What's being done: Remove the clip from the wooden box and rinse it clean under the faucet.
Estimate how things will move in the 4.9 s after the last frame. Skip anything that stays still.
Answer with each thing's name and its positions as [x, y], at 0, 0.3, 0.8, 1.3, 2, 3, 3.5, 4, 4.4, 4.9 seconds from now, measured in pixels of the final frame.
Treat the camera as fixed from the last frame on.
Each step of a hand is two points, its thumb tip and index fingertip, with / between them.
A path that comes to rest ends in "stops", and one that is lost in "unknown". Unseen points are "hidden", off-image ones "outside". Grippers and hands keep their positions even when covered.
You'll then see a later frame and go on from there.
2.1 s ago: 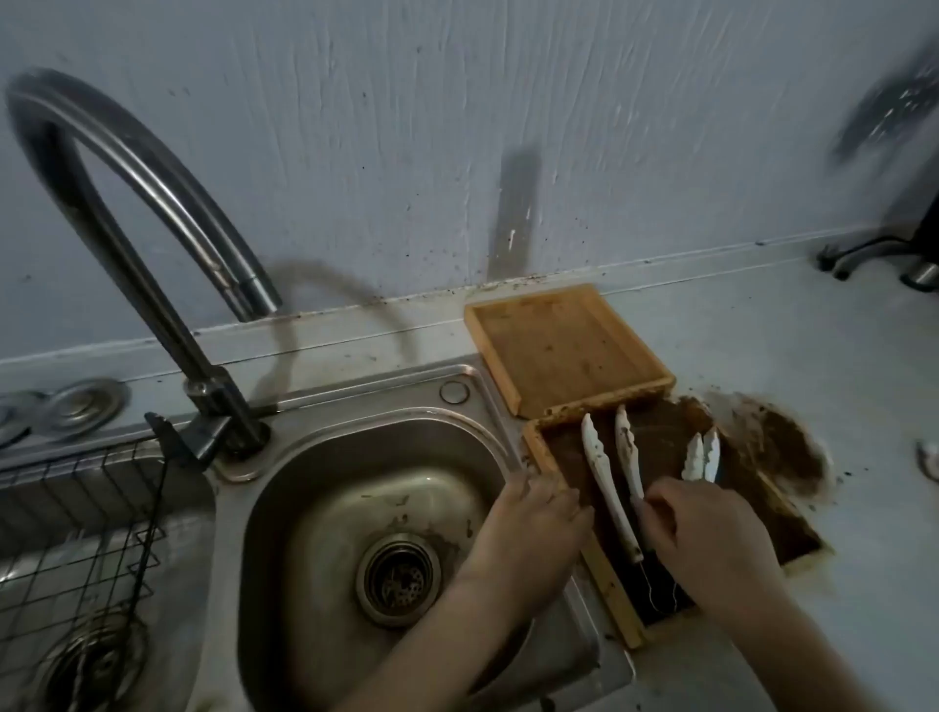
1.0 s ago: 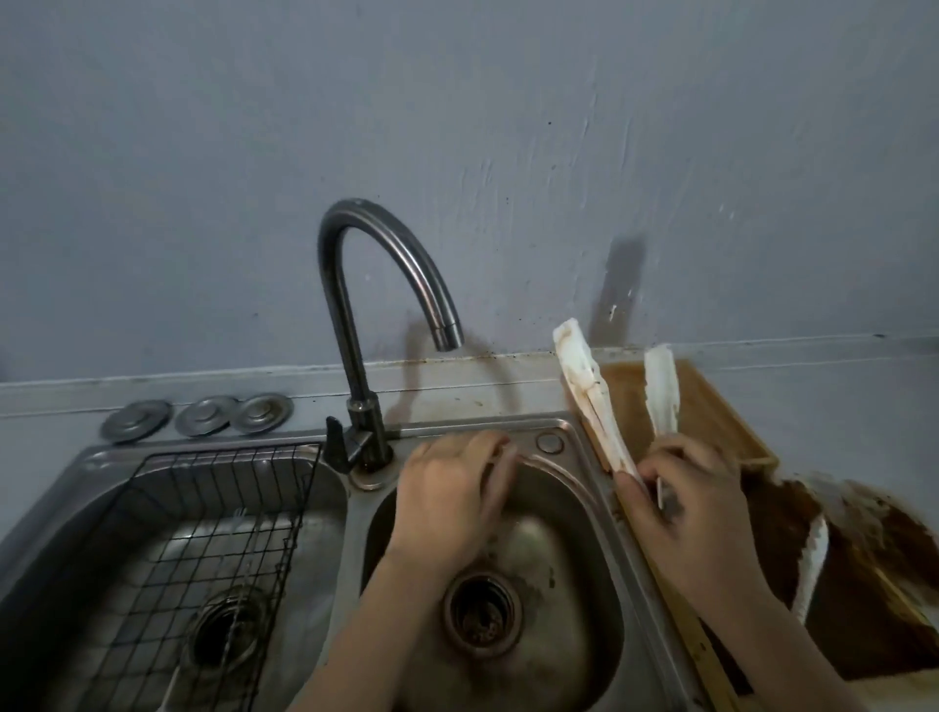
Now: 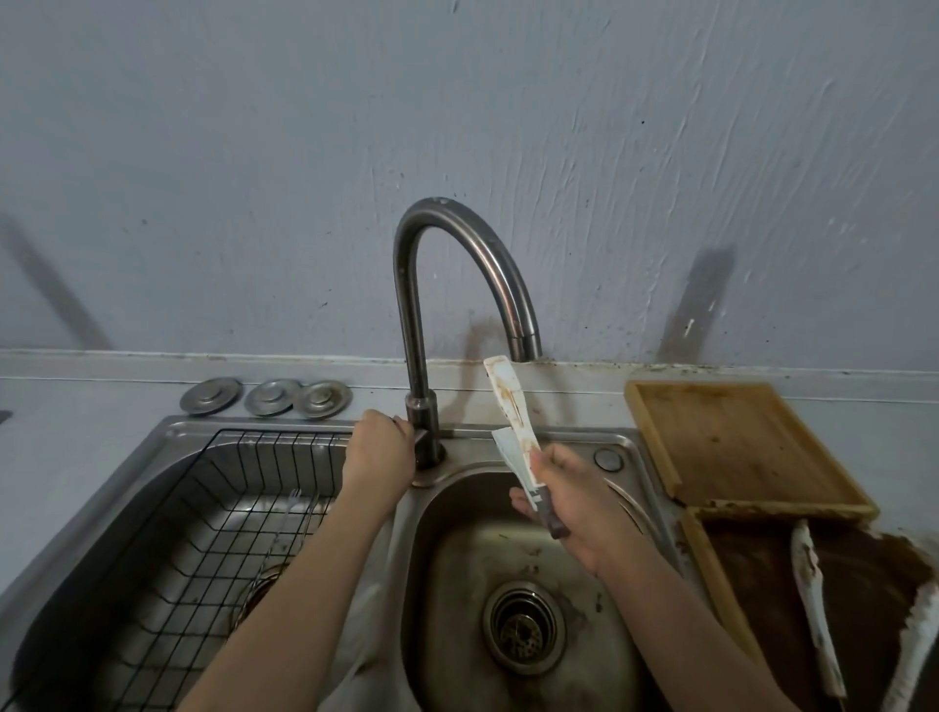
white plastic tongs with metal spring: [521, 448] [523, 440] [515, 438] [506, 437] [489, 439] [521, 480] [505, 493] [501, 470] [512, 501] [527, 521]
left hand: [389, 423]/[385, 426] [388, 435]/[384, 437] [386, 434]/[387, 446] [384, 431]/[384, 451] [383, 430]/[384, 450] [512, 485]/[532, 507] [502, 487]/[520, 503] [501, 476]/[519, 496] [523, 511]/[516, 522] [521, 508]/[524, 530]
right hand: [526, 451]/[515, 468] [527, 448]/[517, 463] [521, 446]/[508, 459] [511, 448]/[500, 465] [493, 442]/[488, 463] [532, 492]/[522, 519] [526, 495]/[502, 512] [510, 466]/[494, 492] [519, 508]/[520, 543] [538, 535]/[548, 576]

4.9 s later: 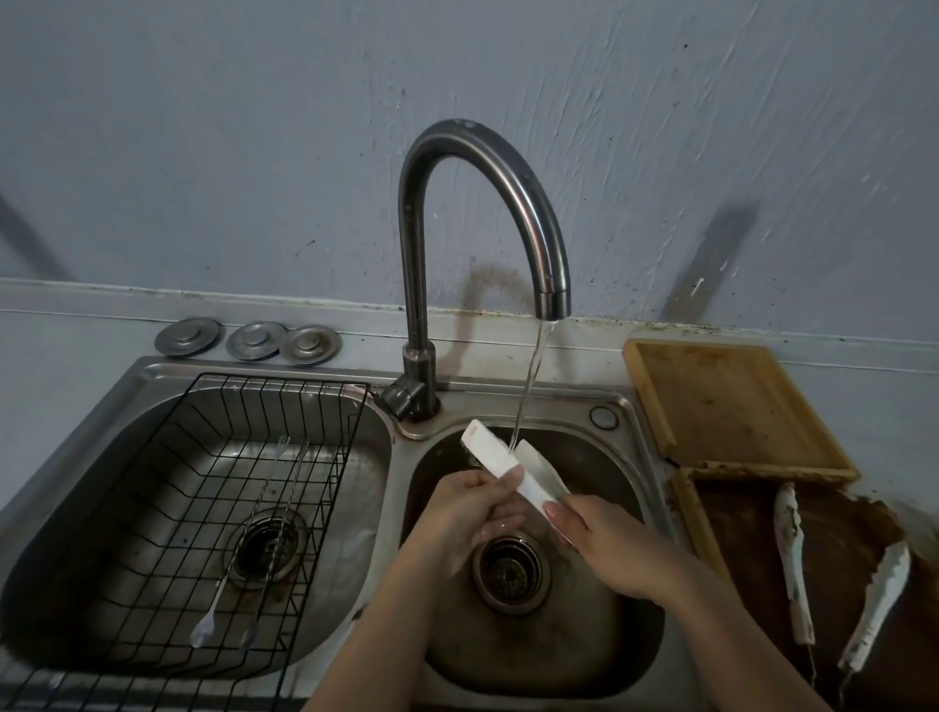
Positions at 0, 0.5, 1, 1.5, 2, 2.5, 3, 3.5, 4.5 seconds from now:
white plastic tongs with metal spring: [528, 482] [533, 500] [557, 499] [583, 462] [599, 459] [594, 469] [573, 424] [572, 453] [532, 433]
left hand: [523, 469]/[523, 489] [481, 450]/[501, 485] [489, 449]/[514, 485] [485, 445]/[499, 442] [532, 458]/[511, 419] [478, 417]/[496, 448] [550, 449]/[561, 437] [551, 448]/[547, 436] [511, 418]/[513, 421]
right hand: [540, 496]/[549, 537] [551, 529]/[570, 573] [570, 536]/[597, 574] [587, 521]/[600, 482] [627, 477]/[627, 474] [620, 469]/[613, 477] [593, 430]/[571, 462] [593, 462]/[578, 486] [538, 446]/[519, 464]

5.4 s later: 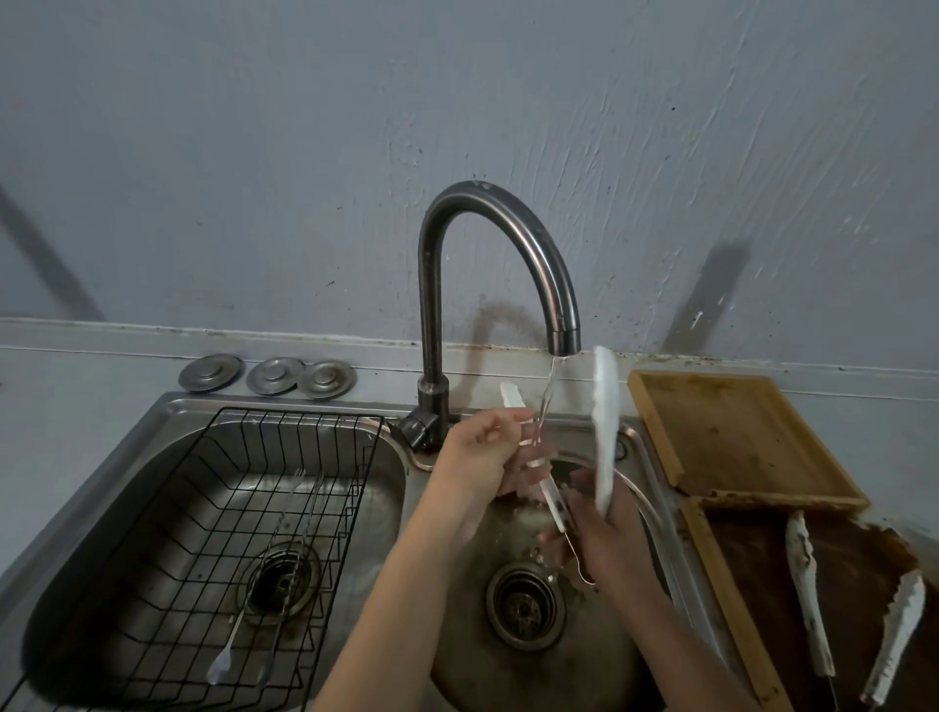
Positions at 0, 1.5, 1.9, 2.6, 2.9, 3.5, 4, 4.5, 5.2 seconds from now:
white plastic tongs with metal spring: [575, 467] [519, 459] [552, 507] [546, 538] [574, 516] [581, 489] [595, 484] [585, 495] [537, 472]
left hand: [515, 424]/[535, 421] [543, 474]/[542, 486] [550, 499]/[565, 515] [477, 493]/[544, 550] [490, 490]/[500, 517] [505, 466]/[512, 463] [491, 464]/[519, 479] [535, 483]/[537, 469] [540, 480]/[536, 485]
right hand: [568, 486]/[568, 480] [554, 466]/[538, 495] [578, 513]/[582, 531] [577, 553]/[588, 549] [588, 557]/[599, 493] [619, 508]/[620, 498] [629, 490]/[624, 499] [606, 516]/[597, 521] [559, 480]/[533, 522]

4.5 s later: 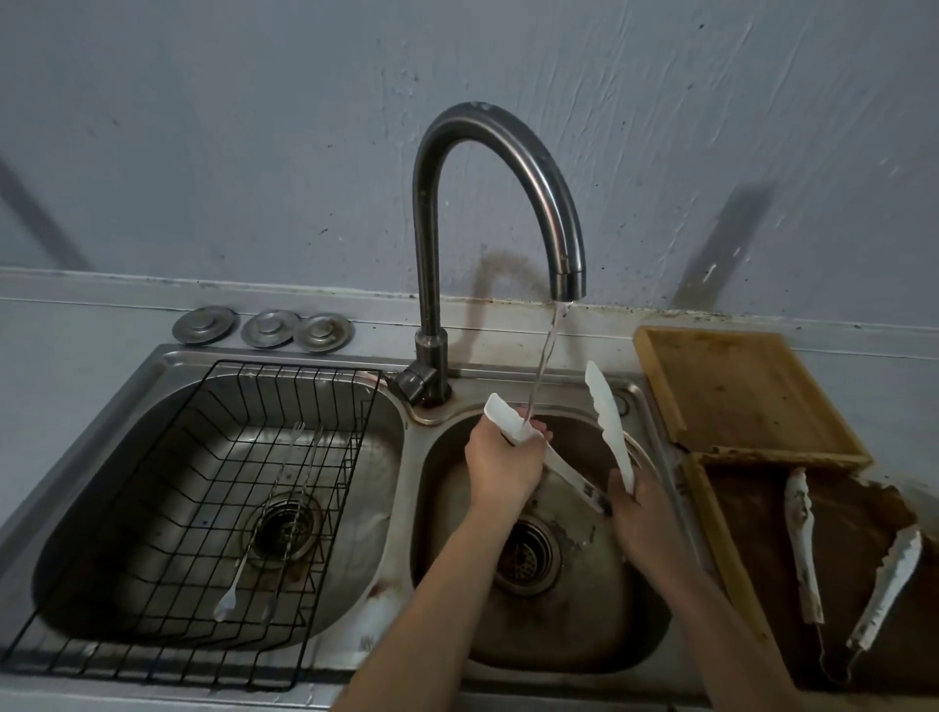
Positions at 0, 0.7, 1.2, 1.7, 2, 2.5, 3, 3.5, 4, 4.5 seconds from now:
white plastic tongs with metal spring: [584, 449] [536, 425] [528, 445] [532, 459] [540, 460] [527, 430] [519, 428] [510, 436] [538, 442] [532, 456]
left hand: [534, 436]/[536, 422] [539, 433]/[535, 439] [502, 396]/[519, 393] [525, 381]/[527, 376] [494, 355]/[520, 356] [502, 455]/[522, 439] [481, 452]/[493, 443] [381, 393]/[392, 397] [399, 385]/[391, 374] [416, 376]/[400, 361]
right hand: [604, 470]/[595, 474] [558, 434]/[530, 475] [528, 504]/[547, 514] [507, 489]/[515, 501] [512, 484]/[530, 501] [522, 379]/[530, 393] [518, 363]/[540, 382] [532, 459]/[538, 482] [561, 461]/[561, 494] [550, 476]/[564, 498]

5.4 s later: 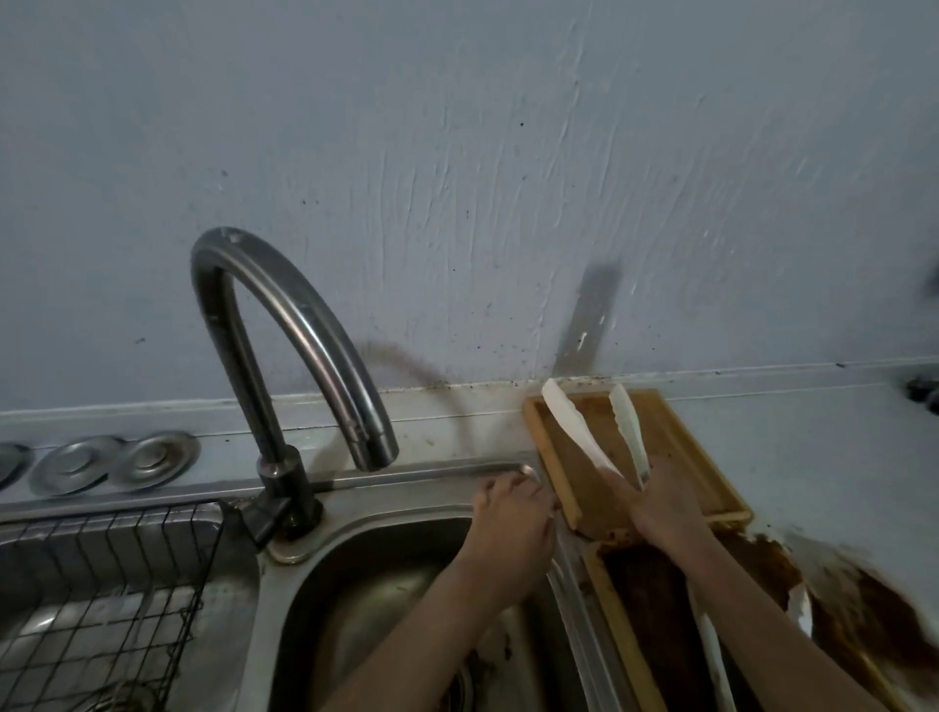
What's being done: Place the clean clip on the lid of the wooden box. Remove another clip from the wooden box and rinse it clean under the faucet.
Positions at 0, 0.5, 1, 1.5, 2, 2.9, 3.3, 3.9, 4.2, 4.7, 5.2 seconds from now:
white plastic tongs with metal spring: [756, 646] [756, 646] [756, 646] [738, 612] [506, 524] [422, 549] [425, 550] [425, 548] [439, 539] [417, 525] [368, 519]
left hand: [553, 508]/[563, 495] [549, 519]/[574, 479] [577, 625]/[621, 565] [562, 626]/[601, 554] [398, 514]/[393, 457] [225, 496]/[230, 517] [215, 515]/[232, 520] [270, 563]/[245, 527] [422, 617]/[428, 584] [387, 574]/[389, 563] [342, 571]/[333, 548]
right hand: [597, 468]/[630, 467] [602, 472]/[641, 459] [700, 573]/[711, 604] [707, 617]/[713, 647] [531, 515]/[506, 530] [429, 535]/[434, 554] [437, 535]/[437, 554] [435, 531]/[433, 543] [452, 522]/[447, 537] [427, 513]/[424, 533] [367, 579]/[352, 552]

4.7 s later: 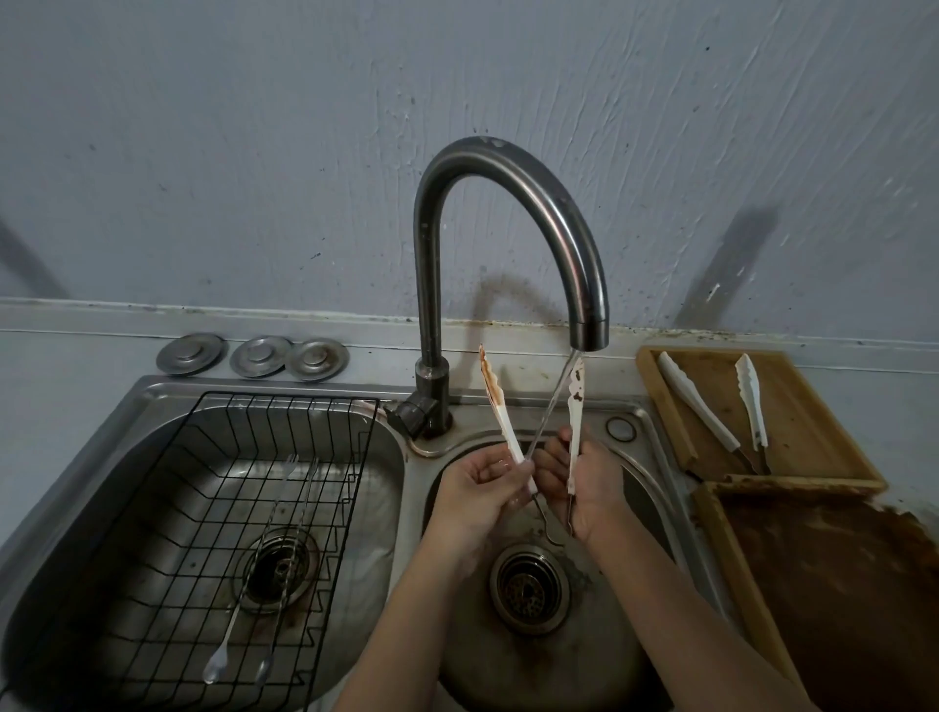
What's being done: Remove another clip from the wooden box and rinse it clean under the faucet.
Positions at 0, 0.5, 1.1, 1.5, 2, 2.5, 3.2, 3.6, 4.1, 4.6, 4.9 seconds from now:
white plastic tongs with metal spring: [543, 440] [503, 427] [498, 434] [522, 453] [532, 495] [520, 502] [544, 524] [553, 516] [590, 482] [586, 480] [567, 483]
left hand: [532, 467]/[535, 459] [493, 459]/[486, 440] [505, 473]/[499, 452] [540, 479]/[561, 486] [533, 475]/[534, 523] [489, 469]/[512, 509] [498, 468]/[507, 516] [496, 457]/[505, 505] [486, 454]/[517, 473] [530, 480]/[521, 449] [461, 435]/[505, 462]
right hand: [562, 427]/[564, 441] [516, 468]/[505, 444] [504, 448]/[503, 483] [551, 460]/[525, 469] [535, 485]/[526, 511] [528, 498]/[539, 535] [556, 526]/[572, 561] [551, 530]/[560, 538] [614, 487]/[614, 492] [621, 490]/[612, 484] [584, 497]/[597, 501]

